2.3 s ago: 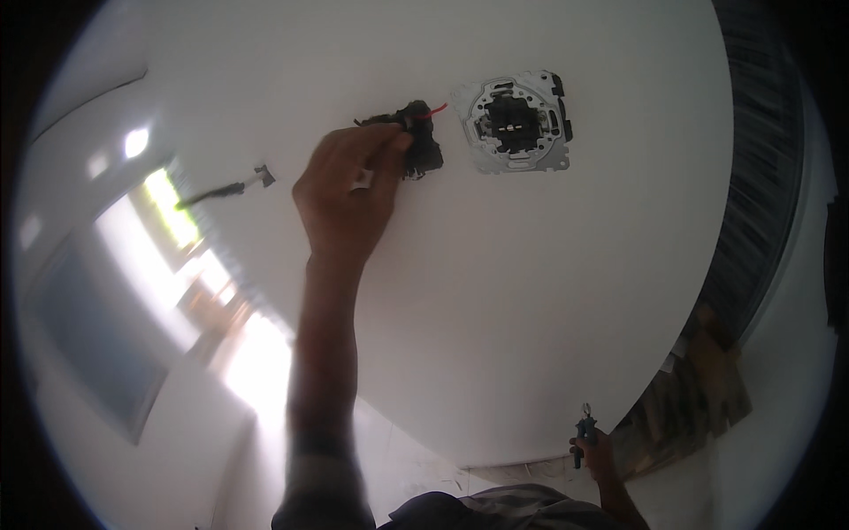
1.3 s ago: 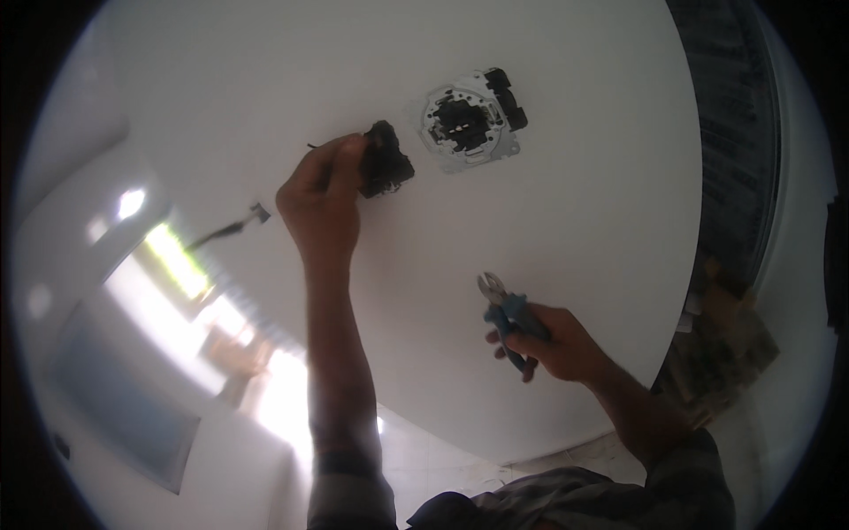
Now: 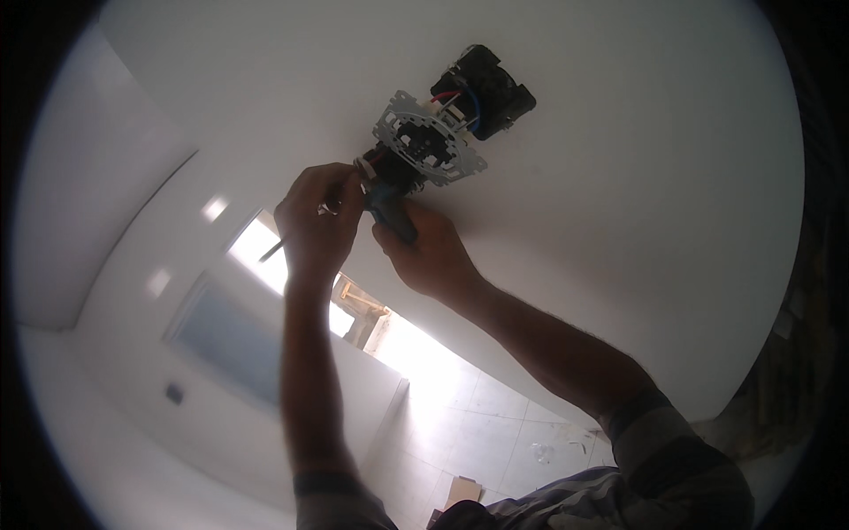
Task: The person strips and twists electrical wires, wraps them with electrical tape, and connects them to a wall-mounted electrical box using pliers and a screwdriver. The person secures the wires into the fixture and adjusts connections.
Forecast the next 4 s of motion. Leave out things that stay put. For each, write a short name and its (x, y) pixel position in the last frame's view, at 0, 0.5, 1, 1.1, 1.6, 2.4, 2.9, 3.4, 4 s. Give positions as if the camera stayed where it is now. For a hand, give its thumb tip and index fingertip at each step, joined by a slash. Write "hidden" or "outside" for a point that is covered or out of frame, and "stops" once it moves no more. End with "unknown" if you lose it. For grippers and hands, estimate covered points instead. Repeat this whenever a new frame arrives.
blue-handled wire cutters: (382, 199) (378, 196) (382, 197) (383, 196) (386, 191) (400, 214) (406, 202) (393, 209) (410, 238)
left hand: (352, 178)/(350, 170) (351, 159)/(348, 161) (352, 163)/(350, 169) (354, 164)/(351, 168) (356, 154)/(347, 167) (400, 163)/(373, 165) (385, 156)/(373, 155) (362, 168)/(345, 164) (354, 178)/(339, 154)
right hand: (381, 228)/(382, 213) (361, 219)/(365, 215) (366, 221)/(370, 207) (367, 221)/(371, 208) (367, 218)/(370, 203) (382, 217)/(386, 223) (394, 222)/(395, 218) (382, 226)/(382, 216) (409, 263)/(410, 259)

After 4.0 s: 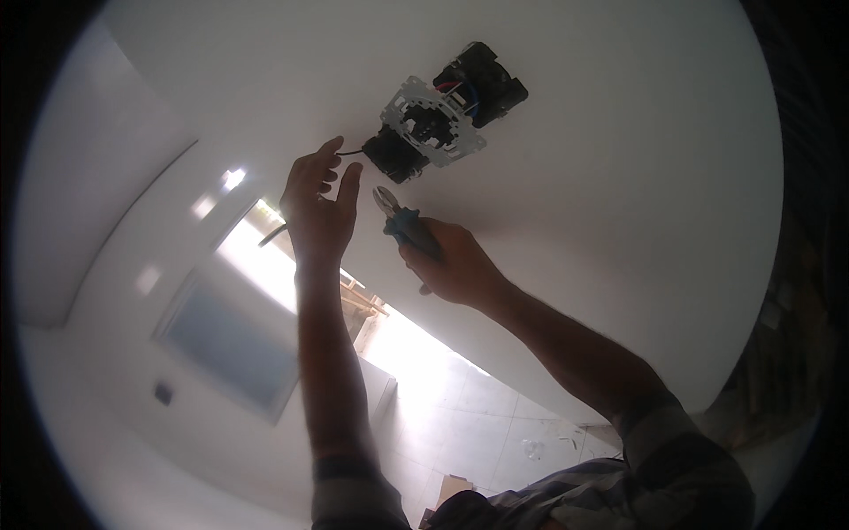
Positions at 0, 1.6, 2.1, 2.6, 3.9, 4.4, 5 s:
blue-handled wire cutters: (405, 225) (371, 190) (371, 188) (371, 191) (373, 204) (451, 272) (528, 306)
dark blue wire: (350, 152) (355, 156) (355, 150) hidden (364, 161) (365, 162) (357, 131)
left hand: (353, 165)/(340, 141) (343, 169)/(342, 158) (344, 155)/(340, 156) (348, 156)/(339, 166) (352, 158)/(346, 180) (360, 179)/(348, 163) (351, 136)/(344, 128)
right hand: (404, 249)/(404, 246) (365, 209)/(370, 211) (355, 208)/(361, 204) (354, 209)/(359, 206) (359, 217)/(363, 209) (447, 292)/(447, 292) (534, 321)/(537, 324)

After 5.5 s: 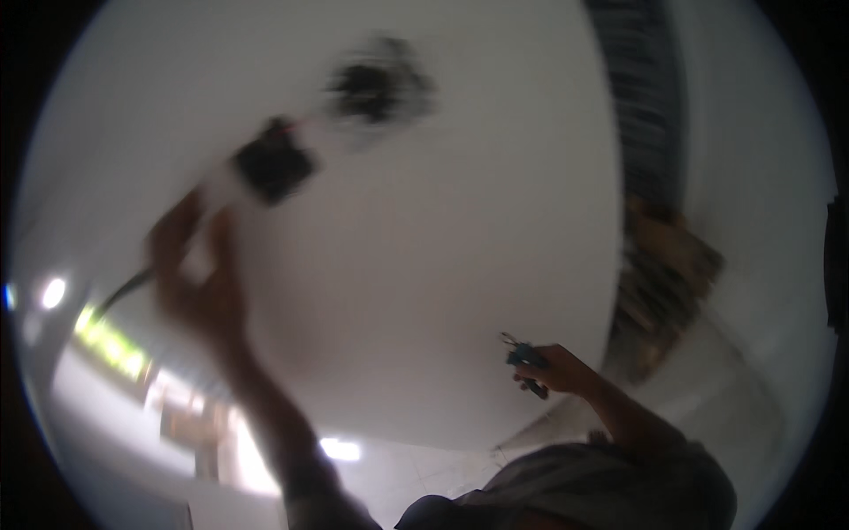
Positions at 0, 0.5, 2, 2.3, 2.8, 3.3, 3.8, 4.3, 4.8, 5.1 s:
blue-handled wire cutters: (523, 356) (610, 376) (670, 259) stops
green and black pliers: hidden (637, 291) (637, 291) (637, 291) (595, 340) (392, 165) (320, 139) (317, 137) (340, 138) (374, 111)
dark blue wire: hidden hidden hidden hidden (268, 140) (284, 129) (303, 117) (306, 117) (304, 111) hidden
left hand: (219, 211)/(191, 193) (495, 396)/(496, 392) (527, 444)/(527, 448) (526, 421)/(522, 421) (363, 331)/(354, 320) (234, 143)/(226, 131) (252, 147)/(243, 136) (255, 149)/(245, 142) (251, 145)/(241, 138) (258, 137)/(245, 127)
right hand: (517, 369)/(515, 371) (607, 368)/(600, 378) (627, 331)/(633, 314) (637, 315)/(644, 304) (595, 342)/(590, 331) (396, 224)/(419, 207) (300, 186)/(365, 179) (297, 184)/(353, 178) (318, 178)/(371, 176) (364, 151)/(413, 159)

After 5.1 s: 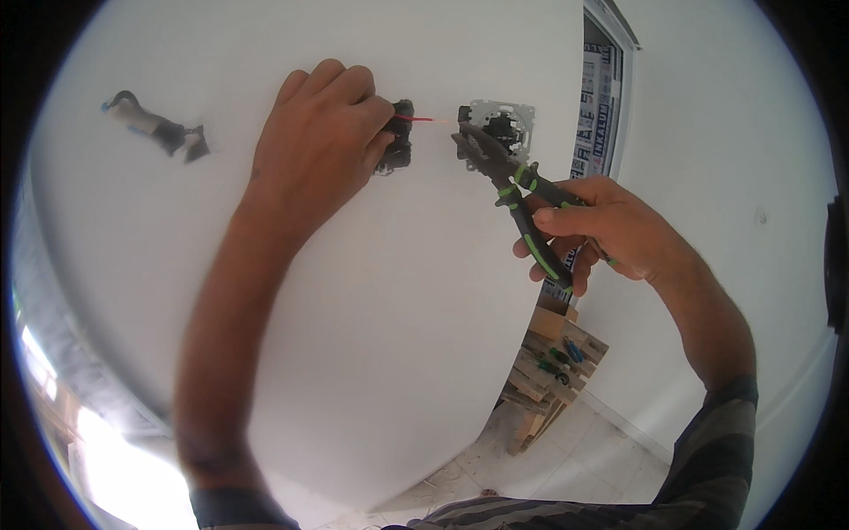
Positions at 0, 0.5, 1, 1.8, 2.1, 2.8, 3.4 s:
green and black pliers: (515, 183) (504, 260) (469, 168) (469, 146) (470, 147) (507, 164) (453, 151)
red wire: (417, 119) (429, 120) (438, 113) (445, 106) (443, 109) (419, 111) (422, 111)
left hand: (378, 132)/(379, 115) (414, 123)/(412, 114) (420, 108)/(422, 105) (425, 106)/(426, 104) (423, 106)/(425, 106) (393, 106)/(402, 95) (393, 107)/(394, 102)
right hand: (536, 215)/(529, 230) (516, 293)/(487, 275) (453, 203)/(447, 209) (452, 180)/(460, 177) (449, 179)/(454, 184) (486, 195)/(478, 207) (450, 198)/(444, 194)

